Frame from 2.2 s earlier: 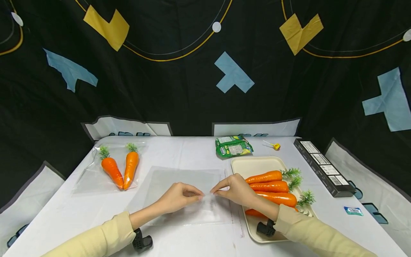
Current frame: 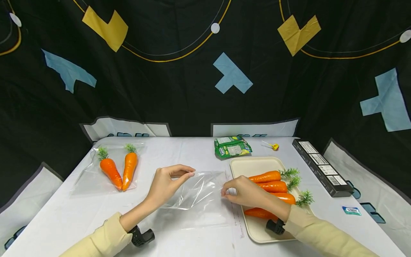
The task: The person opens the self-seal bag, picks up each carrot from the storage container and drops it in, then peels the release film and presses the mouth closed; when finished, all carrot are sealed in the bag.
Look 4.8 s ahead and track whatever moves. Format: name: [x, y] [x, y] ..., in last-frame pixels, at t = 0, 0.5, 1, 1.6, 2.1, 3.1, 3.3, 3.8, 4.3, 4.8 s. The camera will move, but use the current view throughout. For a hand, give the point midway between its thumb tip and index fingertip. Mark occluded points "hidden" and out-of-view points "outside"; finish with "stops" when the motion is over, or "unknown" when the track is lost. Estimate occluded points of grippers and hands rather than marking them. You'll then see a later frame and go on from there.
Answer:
orange toy carrot: [265, 177] [265, 177] [265, 177] [265, 177] [263, 178] [262, 173] [263, 168] [262, 161] [259, 160] [241, 175]
left hand: [190, 173] [191, 174] [192, 176] [193, 175] [192, 175] [194, 176] [194, 176] [194, 176] [195, 176] [199, 177]
right hand: [218, 195] [220, 185] [230, 179] [253, 172] [267, 172] [267, 170] [269, 165] [271, 160] [268, 159] [250, 172]

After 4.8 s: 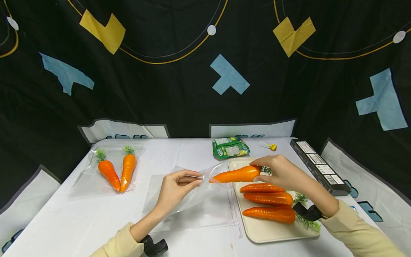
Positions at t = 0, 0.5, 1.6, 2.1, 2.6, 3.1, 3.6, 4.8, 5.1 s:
orange toy carrot: [238, 175] [225, 180] [213, 188] stops
orange toy carrot: [263, 188] [263, 188] [263, 188] [263, 188] [263, 188] [263, 188] [263, 188] [263, 179] [259, 180]
left hand: [197, 178] [201, 180] [204, 187] [205, 188] stops
right hand: [247, 172] [233, 178] [217, 186] [221, 188] [222, 186] [243, 179] [264, 181] [266, 177] [261, 178]

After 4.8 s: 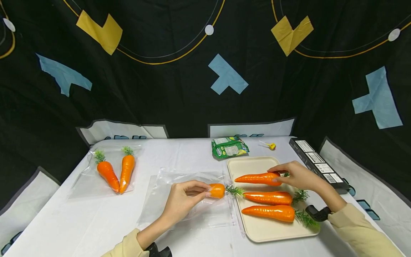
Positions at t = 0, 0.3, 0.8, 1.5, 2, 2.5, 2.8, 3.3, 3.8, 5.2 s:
orange toy carrot: [259, 179] [255, 180] [241, 186] [224, 193] [217, 198] [218, 200] [217, 200] [212, 200] [213, 201] [206, 201]
right hand: [265, 177] [260, 178] [246, 183] [225, 191] [219, 195] [224, 196] [224, 198] [213, 198] [218, 194] [225, 201]

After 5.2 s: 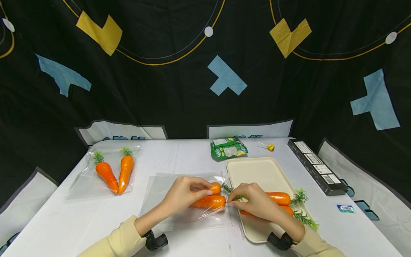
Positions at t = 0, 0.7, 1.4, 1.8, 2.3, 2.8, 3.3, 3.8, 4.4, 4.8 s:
clear self-seal plastic bag: [191, 198] [193, 197] [194, 196] [194, 197] [194, 196] [196, 194] [203, 185] [205, 181] [206, 176] [207, 173]
orange toy carrot: [212, 188] [212, 188] [212, 188] [212, 188] [212, 188] [198, 189] [199, 183] [198, 187] [195, 187] [197, 182]
orange toy carrot: [207, 203] [207, 203] [207, 203] [207, 203] [207, 203] [207, 198] [214, 190] [215, 195] [218, 191] [221, 186]
left hand: [207, 189] [199, 177] [202, 174] [203, 175] [203, 175] [200, 172] [196, 163] [193, 157] [183, 153] [178, 151]
right hand: [224, 202] [225, 203] [225, 204] [225, 204] [225, 204] [230, 195] [238, 183] [245, 168] [246, 153] [245, 143]

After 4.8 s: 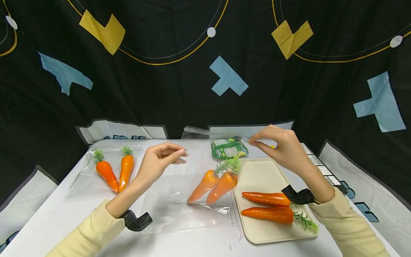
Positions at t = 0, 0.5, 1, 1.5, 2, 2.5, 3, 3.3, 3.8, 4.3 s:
right hand: [247, 144] [244, 144] [249, 146] [241, 140] [220, 136] [195, 130] [192, 134] [195, 133] [197, 131] [193, 134]

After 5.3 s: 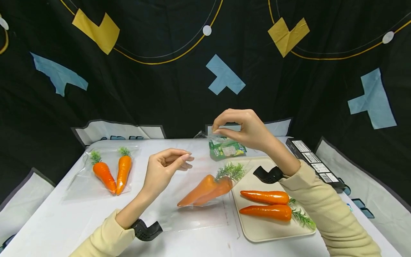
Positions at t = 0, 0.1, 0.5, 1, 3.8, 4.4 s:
thin release film strip: [208, 134] [210, 134] [223, 136] [235, 136] [293, 152] [303, 156]
right hand: [210, 132] [213, 132] [230, 131] [246, 130] [322, 147] [331, 152]

